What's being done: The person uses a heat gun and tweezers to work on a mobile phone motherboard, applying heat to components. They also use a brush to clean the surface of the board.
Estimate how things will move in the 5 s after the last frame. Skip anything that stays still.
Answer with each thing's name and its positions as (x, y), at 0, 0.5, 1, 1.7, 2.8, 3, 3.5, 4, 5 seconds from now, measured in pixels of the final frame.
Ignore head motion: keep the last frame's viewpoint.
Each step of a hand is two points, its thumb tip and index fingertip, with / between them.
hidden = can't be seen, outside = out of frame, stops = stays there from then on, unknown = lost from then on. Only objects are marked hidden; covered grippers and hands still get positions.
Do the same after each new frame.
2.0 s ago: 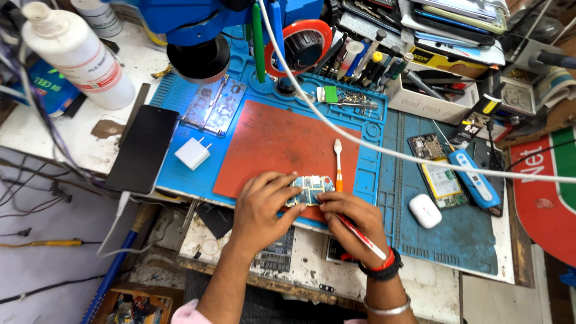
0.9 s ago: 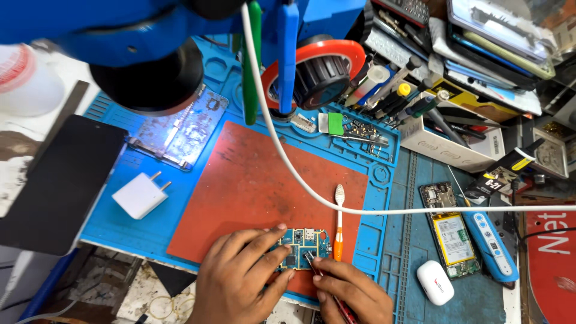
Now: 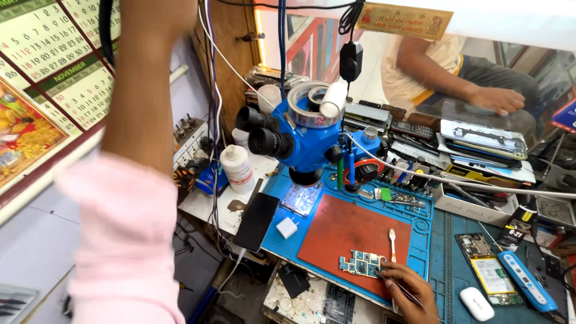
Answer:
black heat gun with hose: hidden hidden hidden hidden (306, 239) (306, 236) (303, 222) (307, 215) (309, 221)
red metal tweezers: (402, 288) (391, 276) (385, 249) (398, 243) (311, 250) (313, 246) (419, 264) (406, 247) (395, 250)
left hand: (251, 4)/(245, 3) (302, 26)/(301, 15) (282, 79)/(282, 65) (257, 144)/(259, 122) (262, 260)/(267, 239) (285, 276)/(249, 215) (297, 205)/(294, 211) (308, 198)/(304, 208) (312, 203)/(307, 212)
right hand: (388, 282)/(383, 275) (368, 264)/(361, 258) (363, 237)/(358, 230) (378, 233)/(373, 224) (318, 252)/(321, 224) (323, 249)/(323, 221) (460, 246)/(410, 239) (437, 239)/(397, 235) (382, 246)/(380, 237)

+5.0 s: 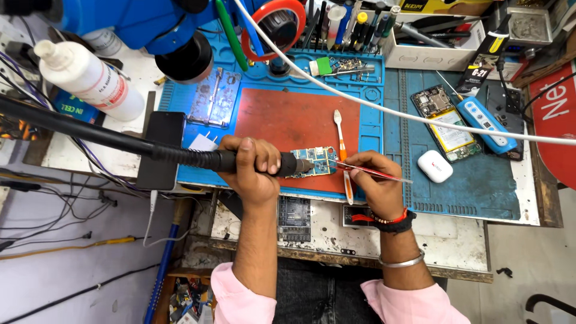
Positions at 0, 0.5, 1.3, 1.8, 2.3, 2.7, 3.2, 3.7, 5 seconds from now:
red metal tweezers: (369, 171) (367, 174) (361, 181) (354, 187) (355, 187) (355, 189) (355, 188) (356, 190) (350, 199)
right hand: (354, 170)/(350, 161) (348, 171)/(343, 165) (345, 176)/(342, 169) (339, 182)/(337, 175) (341, 183)/(337, 176) (341, 183)/(338, 177) (340, 183)/(338, 178) (340, 184)/(337, 178) (327, 184)/(330, 185)

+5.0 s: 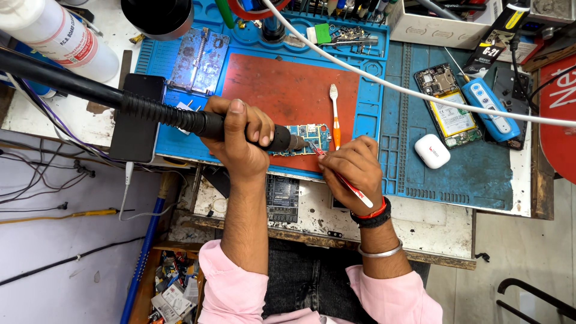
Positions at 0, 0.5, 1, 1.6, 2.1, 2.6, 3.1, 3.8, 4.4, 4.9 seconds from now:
red metal tweezers: (343, 178) (345, 177) (361, 164) (359, 168) (361, 168) (360, 167) (358, 152) (368, 161) (364, 161) (359, 156)
right hand: (320, 162)/(323, 163) (322, 164)/(324, 161) (339, 151)/(338, 148) (348, 151)/(340, 146) (349, 152)/(341, 147) (350, 151)/(345, 147) (340, 150)/(346, 137) (351, 153)/(351, 150) (348, 150)/(347, 148) (331, 153)/(345, 147)

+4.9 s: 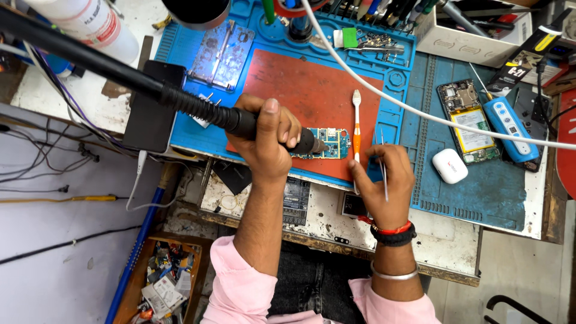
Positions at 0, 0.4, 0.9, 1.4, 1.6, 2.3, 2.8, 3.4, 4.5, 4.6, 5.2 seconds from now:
red metal tweezers: (384, 167) (383, 161) (380, 163) (384, 158) (383, 159) (388, 162) (390, 162) (384, 163) (396, 164) (395, 165) (385, 166)
orange and white toothbrush: (356, 140) (368, 136) (393, 137) stops
left hand: (272, 102)/(268, 114) (267, 103)/(266, 117) (264, 101)/(264, 116) (261, 105)/(261, 121) (261, 104)/(261, 121) (263, 108)/(260, 123) (266, 102)/(263, 119) (268, 101)/(266, 119) (260, 102)/(262, 118) stops
right hand: (354, 161)/(370, 155) (365, 150)/(375, 145) (368, 153)/(368, 141) (368, 152)/(371, 138) (367, 152)/(369, 141) (367, 154)/(368, 150) (369, 154)/(369, 150) (363, 155)/(363, 151) (376, 154)/(378, 153) (377, 156)/(378, 153) (361, 158)/(363, 156)

